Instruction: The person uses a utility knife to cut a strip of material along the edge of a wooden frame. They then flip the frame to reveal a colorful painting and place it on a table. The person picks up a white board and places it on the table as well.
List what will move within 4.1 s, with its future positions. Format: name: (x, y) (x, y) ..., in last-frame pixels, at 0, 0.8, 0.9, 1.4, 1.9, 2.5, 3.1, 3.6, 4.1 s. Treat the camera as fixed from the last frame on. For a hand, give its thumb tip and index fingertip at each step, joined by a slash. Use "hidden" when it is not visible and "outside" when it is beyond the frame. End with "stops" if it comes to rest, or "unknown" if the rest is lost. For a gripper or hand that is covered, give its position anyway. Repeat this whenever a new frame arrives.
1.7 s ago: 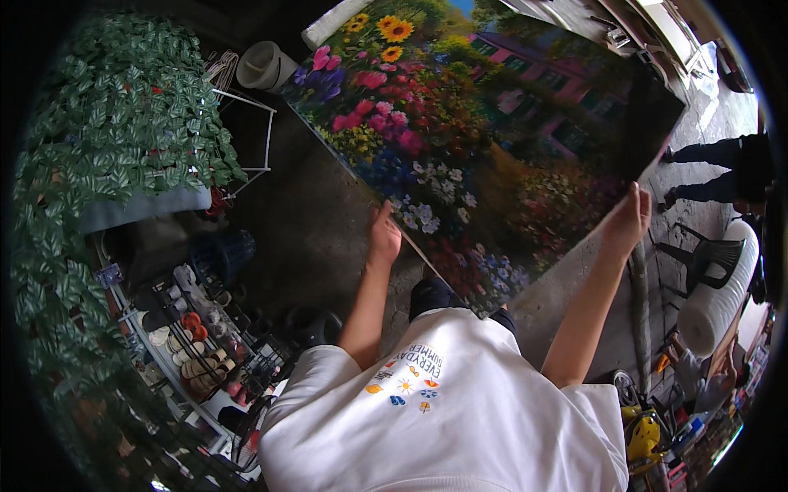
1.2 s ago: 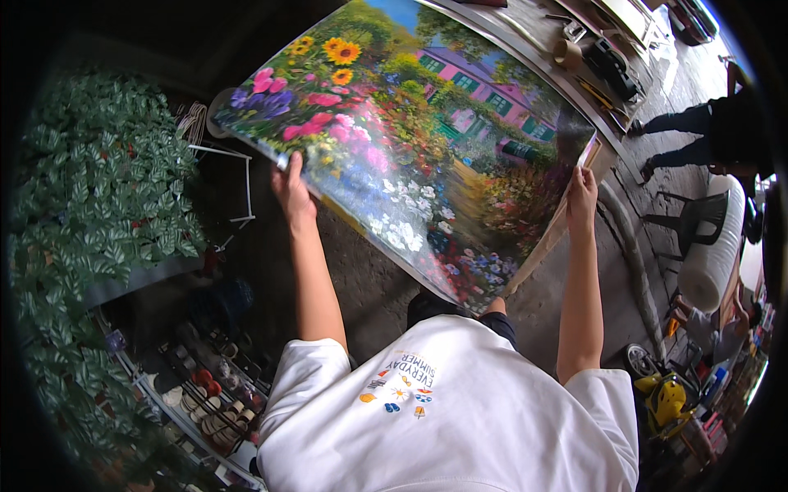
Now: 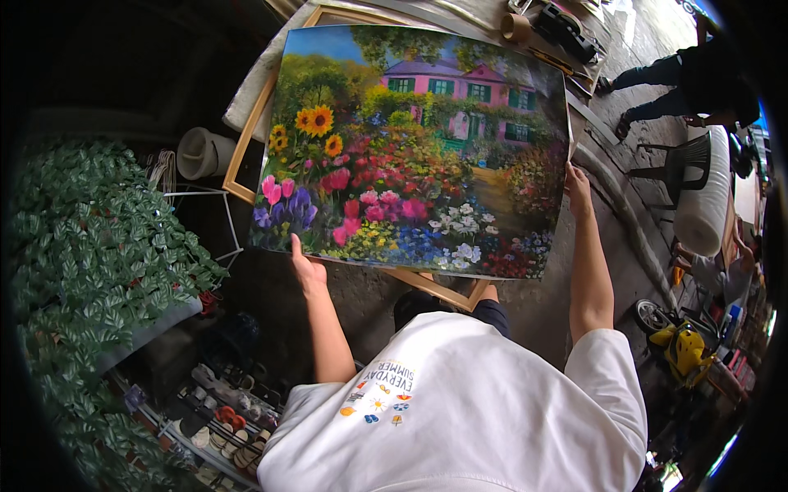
colorful flower garden painting: (412, 154) (411, 134) (409, 133) (410, 129) (422, 122) (438, 86) (443, 164) (429, 148) (422, 145)
light wooden stretcher frame with crossbar: (400, 160) (400, 160) (400, 160) (400, 160) (408, 167) (440, 176) (467, 235) (443, 201) (429, 189)
left hand: (291, 234)/(297, 227) (246, 186)/(247, 186) (266, 215)/(262, 217) (406, 222)/(405, 224) (377, 174)/(388, 160) (351, 61)/(367, 49) (400, 250)/(406, 240) (280, 188)/(275, 196) (251, 187)/(264, 200)
right hand: (565, 160)/(561, 166) (559, 176)/(552, 183) (555, 203)/(549, 212) (485, 281)/(479, 284) (492, 271)/(478, 272) (525, 278)/(507, 289) (543, 309)/(525, 318) (551, 298)/(529, 313) (555, 306)/(533, 320)

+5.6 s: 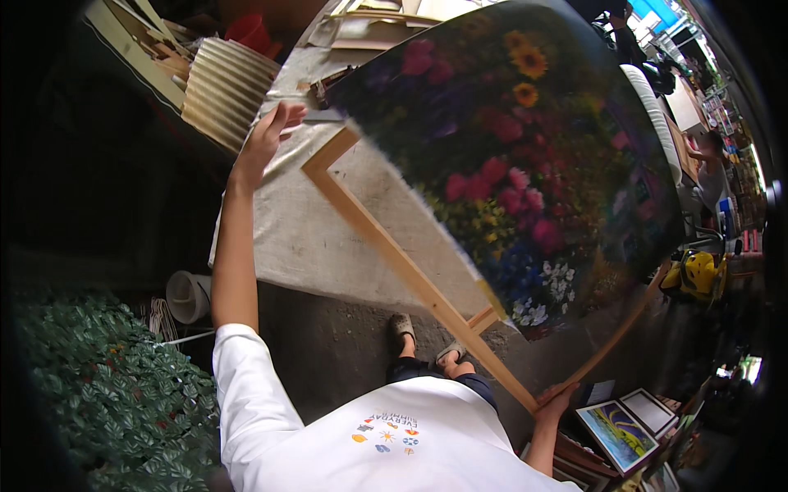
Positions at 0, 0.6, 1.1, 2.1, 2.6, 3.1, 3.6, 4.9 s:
colorful flower garden painting: (529, 166) (516, 163) (488, 115) (383, 220) (360, 224) stops
light wooden stretcher frame with crossbar: (523, 258) (514, 246) (684, 317) (554, 387) (535, 424) (598, 396) (593, 427) (537, 430)
left hand: (282, 111)/(297, 116) (394, 32)/(390, 35) (234, 54)/(251, 53) (268, 225)/(264, 229) (485, 264)/(482, 262) (589, 328)/(584, 326) (601, 340)/(597, 338) (577, 425)/(577, 423)
right hand: (581, 384)/(558, 391) (592, 374)/(566, 384) (652, 417)/(633, 416) (594, 435)/(581, 450) (572, 434)/(564, 448) (580, 428)/(567, 440) (570, 443)/(555, 449) (571, 394)/(579, 377)

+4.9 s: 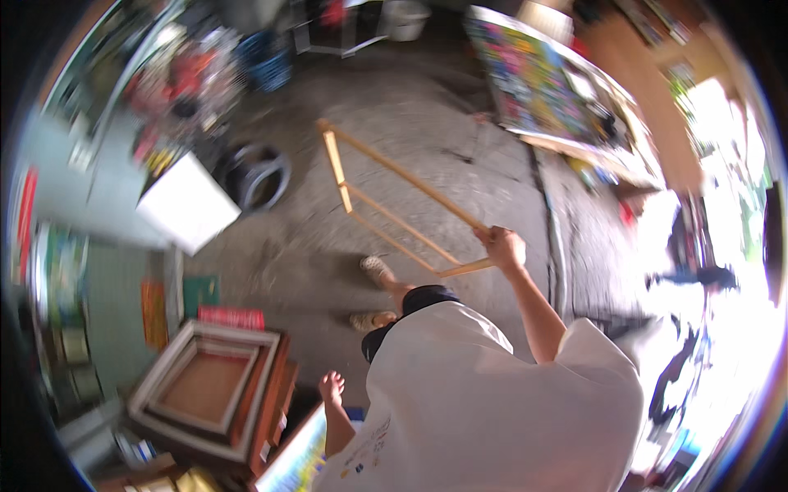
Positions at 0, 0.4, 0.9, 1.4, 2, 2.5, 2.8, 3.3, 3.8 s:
light wooden stretcher frame with crossbar: (400, 219) (480, 201) (601, 178) (633, 216) (681, 258) (697, 248) (687, 233) (677, 201) (663, 159)
left hand: (332, 369)/(334, 370) (328, 316)/(332, 319) (468, 223)/(486, 228) (560, 232)/(564, 246) (638, 228)/(637, 236) (582, 211)/(574, 210) (582, 218)/(574, 219) (615, 198)/(610, 200) (627, 202)/(622, 205)
right hand: (475, 231)/(492, 243) (555, 277)/(552, 295) (619, 299)/(606, 302) (632, 334)/(620, 333) (654, 334)/(645, 331) (684, 297)/(677, 297) (686, 276)/(680, 280) (685, 229)/(682, 236) (672, 176)/(671, 182)

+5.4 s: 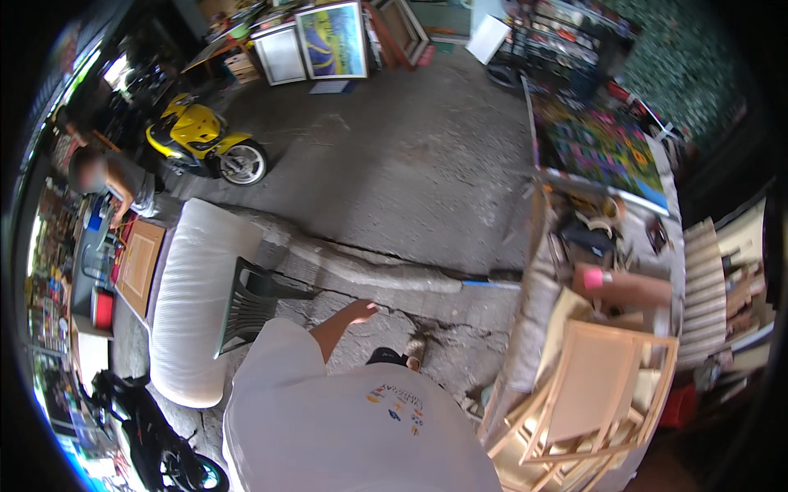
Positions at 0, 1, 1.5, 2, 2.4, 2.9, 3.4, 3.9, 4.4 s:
left hand: (374, 313)/(367, 312) (340, 273)/(344, 279) (300, 165)/(303, 166) (285, 136)/(289, 138) (275, 134)/(277, 135) (226, 99)/(229, 102) (233, 103)/(234, 106) (214, 85)/(216, 89) (211, 88)/(211, 92)
right hand: (497, 379)/(494, 382) (455, 186)/(457, 193) (396, 151)/(398, 157) (362, 96)/(366, 96) (302, 63)/(307, 64) (289, 64)/(294, 65) (270, 40)/(272, 45) stops

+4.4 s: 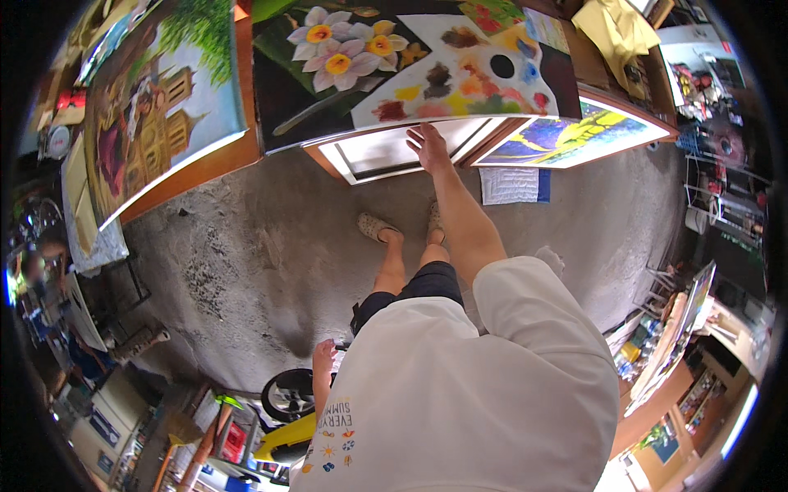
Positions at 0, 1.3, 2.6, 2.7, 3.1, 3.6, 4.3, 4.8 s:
brown picture frame with white liner: (406, 145) (360, 249) (231, 240) (231, 234) (228, 213) (231, 196) stops
left hand: (327, 340)/(330, 338) (332, 282)/(342, 256) (201, 246)/(209, 231) (199, 239)/(207, 224) (197, 210)/(208, 200) (203, 194)/(215, 186) (204, 188)/(219, 177) (254, 246)/(260, 257)
right hand: (424, 120)/(418, 124) (357, 288)/(353, 266) (474, 275)/(478, 276) (463, 289)/(467, 291) (427, 310)/(430, 312) (423, 316)/(425, 320) (425, 320)/(427, 325) (434, 201)/(436, 210)

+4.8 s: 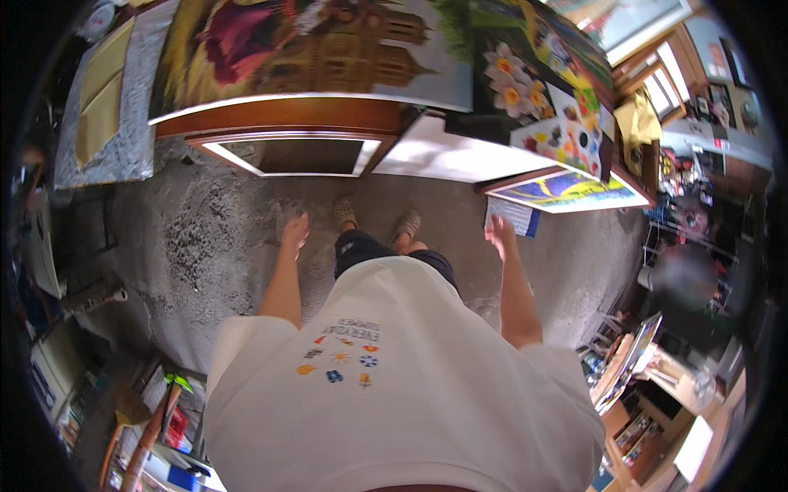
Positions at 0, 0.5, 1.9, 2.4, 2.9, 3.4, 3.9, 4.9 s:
thin white board: (453, 157) (451, 155) (449, 182) (438, 189) (498, 256) (513, 311) (536, 345) (586, 367)
left hand: (305, 212)/(307, 225) (312, 299)/(315, 308) (351, 298)/(348, 301) (367, 237)/(356, 229) (482, 254)/(482, 248) (577, 337)/(575, 330) (585, 371)/(585, 365) (627, 385)/(628, 377)
right hand: (492, 214)/(489, 221) (509, 138)/(502, 138) (499, 181)/(484, 191) (499, 199)/(496, 203) (552, 284)/(548, 293) (556, 369)/(544, 367) (579, 379)/(584, 381) (608, 403)/(611, 403)

